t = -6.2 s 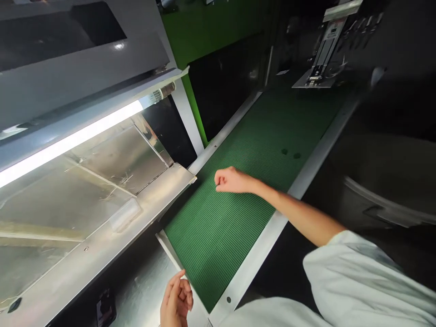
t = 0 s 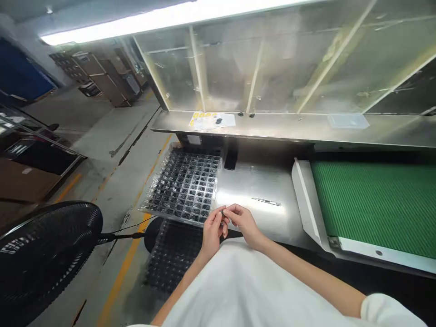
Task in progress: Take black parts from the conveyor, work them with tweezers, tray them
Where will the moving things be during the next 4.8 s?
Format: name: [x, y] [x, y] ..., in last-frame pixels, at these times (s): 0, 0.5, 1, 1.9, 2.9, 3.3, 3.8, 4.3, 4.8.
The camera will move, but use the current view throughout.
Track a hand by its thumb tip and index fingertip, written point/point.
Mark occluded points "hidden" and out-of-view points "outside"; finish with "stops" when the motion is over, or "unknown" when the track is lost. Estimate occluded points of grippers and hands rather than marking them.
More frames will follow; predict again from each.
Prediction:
small black plastic part: [223, 213] [230, 204] [230, 212] [226, 211] [226, 206] [222, 205] [220, 205] [236, 206] [239, 207]
metal tweezers: [266, 201] [266, 201] [262, 204] [236, 212] [235, 206] [243, 206] [244, 204] [244, 204] [248, 205]
left hand: [221, 212]/[225, 208] [232, 202]/[231, 201] [232, 210]/[231, 208] [224, 208]/[226, 206] [226, 203]/[228, 203] [220, 200]/[223, 201] [219, 206]/[219, 204] [232, 202]/[232, 204] [240, 205]/[239, 205]
right hand: [223, 209]/[226, 215] [249, 198]/[247, 199] [259, 204]/[262, 205] [236, 214]/[234, 218] [235, 208]/[235, 213] [238, 205]/[234, 207] [218, 220]/[219, 214] [239, 205]/[243, 213] [239, 204]/[246, 213]

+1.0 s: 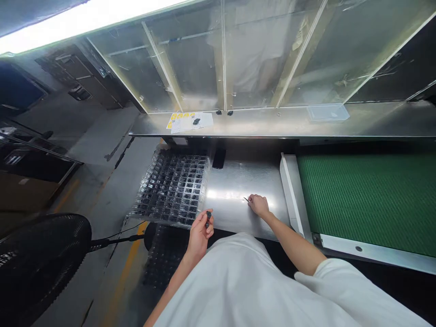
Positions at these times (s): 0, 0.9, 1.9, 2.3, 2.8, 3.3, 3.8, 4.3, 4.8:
small black plastic part: [208, 216] [196, 218] [198, 213] [197, 210] [198, 210] [213, 210] [215, 211] [207, 210] [205, 209]
metal tweezers: [249, 202] [208, 218] [208, 211] [215, 211] [218, 209] [221, 207] [224, 208] [218, 208] [216, 207]
left hand: [209, 214]/[211, 211] [192, 216]/[199, 212] [195, 210]/[201, 209] [194, 205]/[199, 206] [197, 210]/[197, 209] [208, 207]/[210, 207] [213, 210]/[216, 209] [205, 208]/[212, 204] [203, 206]/[208, 205]
right hand: [246, 202]/[249, 203] [207, 220]/[207, 223] [208, 213]/[209, 218] [210, 211]/[207, 213] [196, 224]/[197, 218] [215, 209]/[220, 216] [215, 207]/[223, 216] [211, 207]/[214, 215] [213, 208]/[212, 209]

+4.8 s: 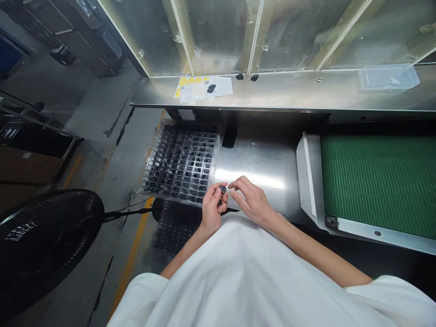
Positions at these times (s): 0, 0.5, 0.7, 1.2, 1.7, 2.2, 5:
small black plastic part: [223, 190] [222, 191] [223, 191] [221, 188] [218, 202] hidden hidden
metal tweezers: [234, 189] [230, 192] [230, 192] [233, 186] [252, 180] [252, 182] [248, 185]
left hand: [223, 187]/[225, 186] [221, 188]/[224, 186] [221, 188]/[225, 186] [220, 185]/[224, 184] [221, 191]/[219, 193] [189, 204]/[184, 200] [204, 282]/[207, 285]
right hand: [232, 190]/[230, 190] [229, 192]/[232, 198] [229, 192]/[232, 198] [234, 186]/[236, 192] [248, 180]/[248, 179] [251, 185]/[250, 181] [222, 215]/[223, 217]

